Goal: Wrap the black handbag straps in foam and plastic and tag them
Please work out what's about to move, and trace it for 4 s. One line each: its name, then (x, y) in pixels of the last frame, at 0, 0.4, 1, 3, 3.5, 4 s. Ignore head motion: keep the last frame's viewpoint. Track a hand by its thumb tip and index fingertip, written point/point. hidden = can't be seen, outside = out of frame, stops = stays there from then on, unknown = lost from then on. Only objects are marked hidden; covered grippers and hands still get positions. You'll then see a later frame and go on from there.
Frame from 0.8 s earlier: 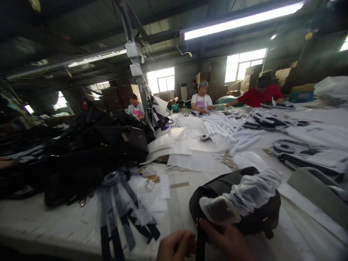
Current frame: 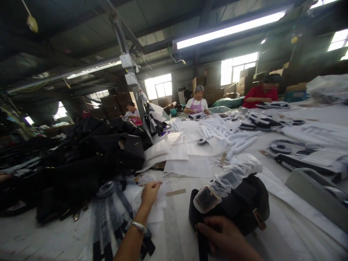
clear plastic strap sleeve: (158, 194) (170, 247) outside hidden outside (190, 241)
left hand: (162, 182)/(160, 182) (166, 224)/(172, 227) outside unknown
right hand: (195, 222)/(199, 238) (195, 223)/(201, 240) (195, 214)/(192, 223) (192, 215)/(190, 221) (191, 217)/(192, 229) (200, 220)/(195, 230)

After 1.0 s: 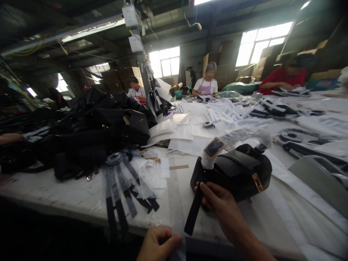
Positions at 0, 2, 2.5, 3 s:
clear plastic strap sleeve: (177, 243) hidden (182, 231) (193, 203)

